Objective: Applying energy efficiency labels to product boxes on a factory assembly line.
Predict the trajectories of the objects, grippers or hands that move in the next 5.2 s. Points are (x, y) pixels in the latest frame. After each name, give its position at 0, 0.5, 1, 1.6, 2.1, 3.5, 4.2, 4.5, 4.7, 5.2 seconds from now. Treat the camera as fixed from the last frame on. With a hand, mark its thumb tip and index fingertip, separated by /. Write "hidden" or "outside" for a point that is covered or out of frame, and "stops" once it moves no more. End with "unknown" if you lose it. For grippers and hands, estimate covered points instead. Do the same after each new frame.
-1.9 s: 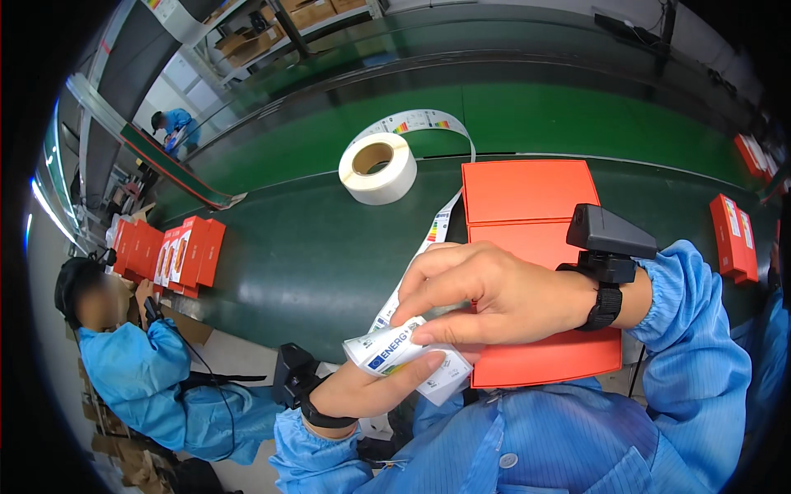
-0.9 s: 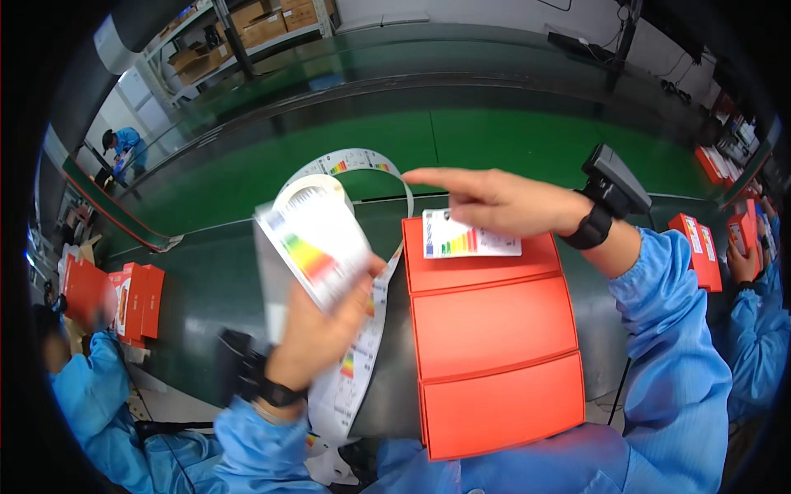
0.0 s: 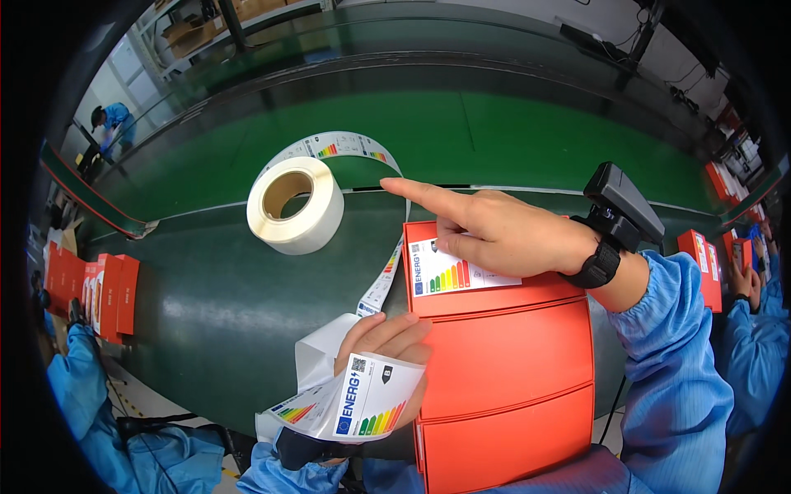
long backing strip of energy labels: (315, 389) (316, 389) (314, 389) (278, 366) (287, 449) (320, 425) (317, 421) stops
energy efficiency label: (462, 268) (464, 269) (427, 279) (458, 267) stops
energy efficiency label: (376, 396) (378, 395) (374, 390) (328, 352) (346, 461) (477, 371) (475, 367) (475, 367) (475, 368) (440, 374)
left hand: (412, 366)/(421, 357) (414, 365)/(421, 359) (410, 365)/(422, 359) (393, 368)/(401, 341) (303, 455)/(363, 386) (386, 453)/(415, 421) (383, 451)/(413, 424) (381, 452)/(411, 424) (382, 450)/(414, 420) (377, 450)/(408, 418)
right hand: (448, 237)/(392, 177) (450, 237)/(394, 180) (443, 262)/(393, 214) (411, 332)/(371, 241) (362, 441)/(309, 411) (464, 348)/(406, 287) (463, 345)/(406, 286) (464, 345)/(404, 289) (466, 344)/(402, 289) (473, 343)/(407, 309)

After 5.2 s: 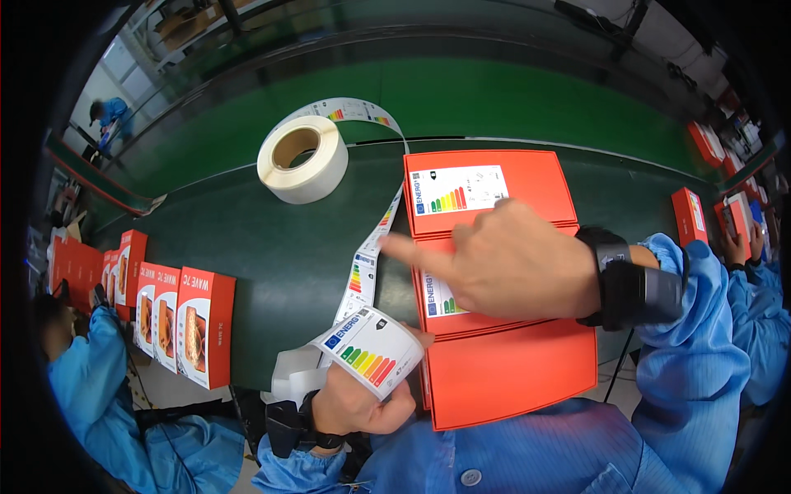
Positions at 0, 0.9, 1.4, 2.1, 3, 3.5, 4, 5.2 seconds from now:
long backing strip of energy labels: (328, 346) (295, 403) (280, 376) (193, 373) (317, 408) (317, 407) (319, 405) (320, 396)
energy efficiency label: (445, 296) (469, 286) stops
energy efficiency label: (373, 352) (346, 401) (355, 419) (499, 394) (479, 380) (479, 379) (480, 378) (482, 366)
energy efficiency label: hidden hidden hidden (90, 383) (357, 459) (359, 459) (361, 456) (370, 447)
left hand: (385, 383)/(416, 343) (377, 415)/(393, 388) (268, 391)/(320, 344) (170, 388)/(160, 331) (430, 437)/(429, 436) (431, 435)/(429, 436) (421, 442)/(434, 429) (427, 419)/(433, 424)
right hand: (475, 267)/(412, 233) (358, 416)/(330, 366) (349, 390)/(310, 378) (499, 362)/(429, 324) (470, 354)/(397, 316) (466, 352)/(398, 309) (466, 352)/(399, 310) (522, 415)/(494, 366)

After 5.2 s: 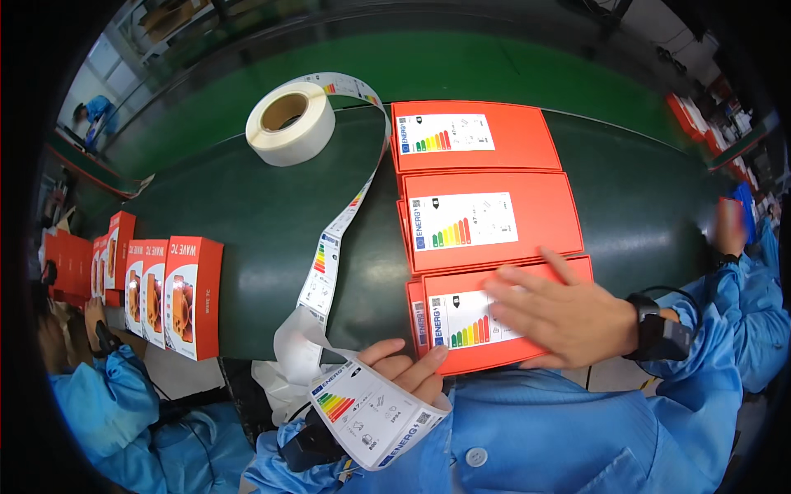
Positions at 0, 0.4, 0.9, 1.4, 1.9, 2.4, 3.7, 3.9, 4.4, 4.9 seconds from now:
long backing strip of energy labels: (309, 358) (271, 412) (207, 384) (252, 356) (264, 359) (181, 315) (76, 376) hidden (335, 423) (356, 418)
three orange WAVE 7C boxes: (168, 294) (168, 294) (168, 294) (179, 278) (201, 264) (213, 263) hidden (172, 79) (503, 191) (497, 186)
energy efficiency label: (365, 414) (278, 458) hidden hidden hidden hidden hidden hidden (429, 445) (454, 428)
left hand: (425, 379)/(431, 384) (320, 402)/(314, 387) (154, 349)/(151, 339) (137, 262)/(136, 274) (170, 230)/(158, 244) (153, 259)/(145, 263) unknown
right hand: (525, 371)/(491, 317) (544, 346)/(512, 272) (176, 315)/(209, 298) (202, 293)/(240, 294) (228, 283)/(268, 290) (212, 229)/(222, 207) outside/(234, 55) outside (505, 40)/(471, 61) (515, 71)/(465, 73)

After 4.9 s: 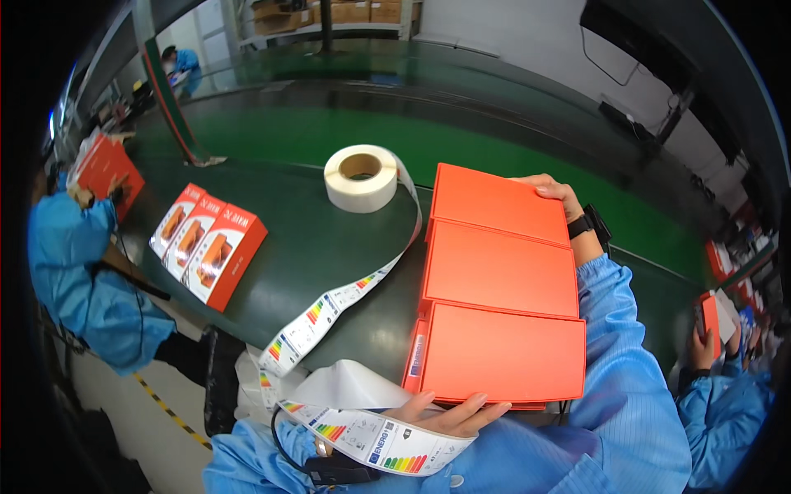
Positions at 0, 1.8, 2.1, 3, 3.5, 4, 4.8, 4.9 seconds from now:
long backing strip of energy labels: (334, 414) (240, 305) (243, 298) (288, 355) (293, 356) (292, 353) (300, 351) (303, 351)
energy efficiency label: (412, 450) (310, 324) (292, 327) (477, 372) (476, 370) (476, 369) (441, 373) (464, 372)
energy efficiency label: hidden (224, 292) (235, 290) (294, 384) (292, 400) (292, 398) (301, 396) (308, 397)
left hand: (466, 439)/(478, 413) (233, 263)/(266, 249) (240, 264)/(264, 237) (361, 399)/(381, 401) (392, 410)/(391, 410) (394, 411)/(390, 409) (394, 406)/(394, 406) (397, 406)/(397, 407)
right hand: (540, 191)/(505, 184) (299, 311)/(271, 280) (295, 303)/(277, 283) (480, 343)/(436, 272) (476, 339)/(443, 267) (479, 336)/(443, 268) (475, 352)/(444, 302) (484, 358)/(464, 304)

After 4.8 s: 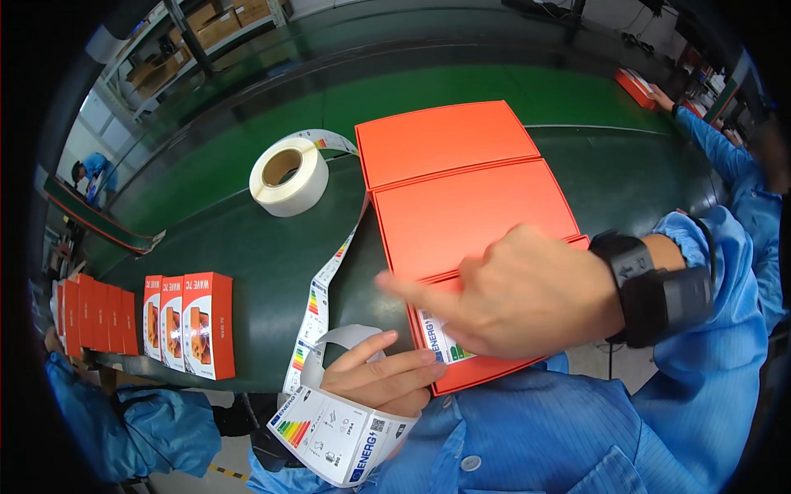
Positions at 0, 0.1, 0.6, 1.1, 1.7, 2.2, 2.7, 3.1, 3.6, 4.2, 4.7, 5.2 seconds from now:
long backing strip of energy labels: (303, 393) (305, 392) (297, 349) (260, 381) (236, 245) (303, 297) (311, 322) (312, 321) (312, 318) (308, 316) (280, 318) (263, 348)
energy efficiency label: (450, 342) (473, 331) (479, 328) (478, 322) stops
energy efficiency label: (328, 435) (333, 433) (299, 369) (306, 388) (214, 171) (445, 213) (439, 226) (439, 227) (439, 228) (416, 240) (437, 234) (437, 234)
energy efficiency label: hidden hidden hidden hidden hidden (298, 313) (333, 344) (334, 342) (331, 339) (333, 328) (297, 300) (302, 336)
left hand: (418, 399)/(418, 401) (421, 399)/(421, 401) (372, 381)/(392, 353) (339, 382)/(334, 326) (182, 251)/(204, 206) (361, 311)/(374, 289) (385, 335)/(407, 320) (383, 336)/(402, 321) (383, 334)/(403, 320) (379, 336)/(404, 314) (350, 300)/(364, 275) (361, 349)/(375, 321)
right hand: (473, 310)/(414, 273) (485, 312)/(437, 266) (523, 379)/(465, 315) (308, 377)/(271, 342) (386, 161)/(325, 69) (419, 200)/(354, 158) (412, 210)/(352, 161) (414, 213)/(356, 163) (412, 213)/(359, 168) (427, 214)/(381, 181) (353, 252)/(316, 200) (291, 323)/(281, 315)

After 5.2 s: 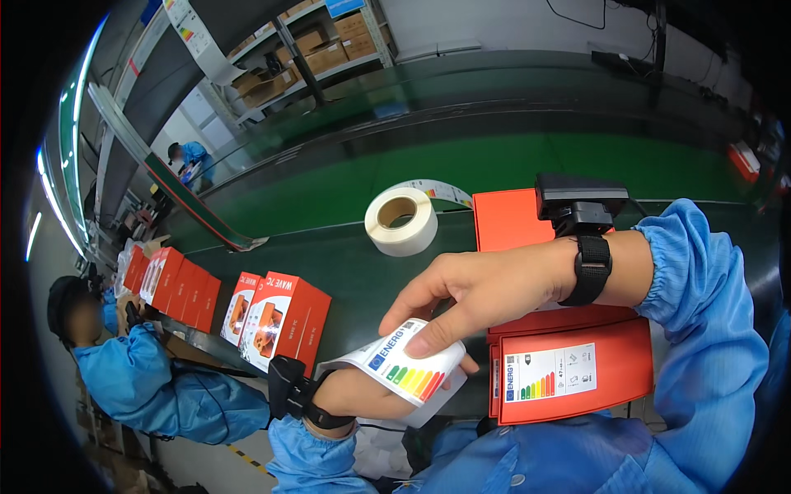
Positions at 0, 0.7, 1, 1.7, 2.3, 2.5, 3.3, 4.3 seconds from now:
long backing strip of energy labels: (371, 364) (361, 258) (381, 261) (348, 233) (418, 304) (420, 309) (425, 313) (427, 310)
energy efficiency label: (408, 362) (407, 303) (434, 307) (535, 170) (519, 226) stops
left hand: (451, 382)/(467, 363) (358, 259)/(402, 233) (377, 255)/(418, 229) (312, 182)/(315, 153) (480, 293)/(475, 289) (482, 295)/(474, 291) (488, 307)/(480, 294) (487, 306)/(477, 291)
right hand: (411, 350)/(394, 342) (432, 294)/(413, 269) (442, 283)/(420, 246) (529, 144)/(506, 127) (504, 206)/(464, 170) stops

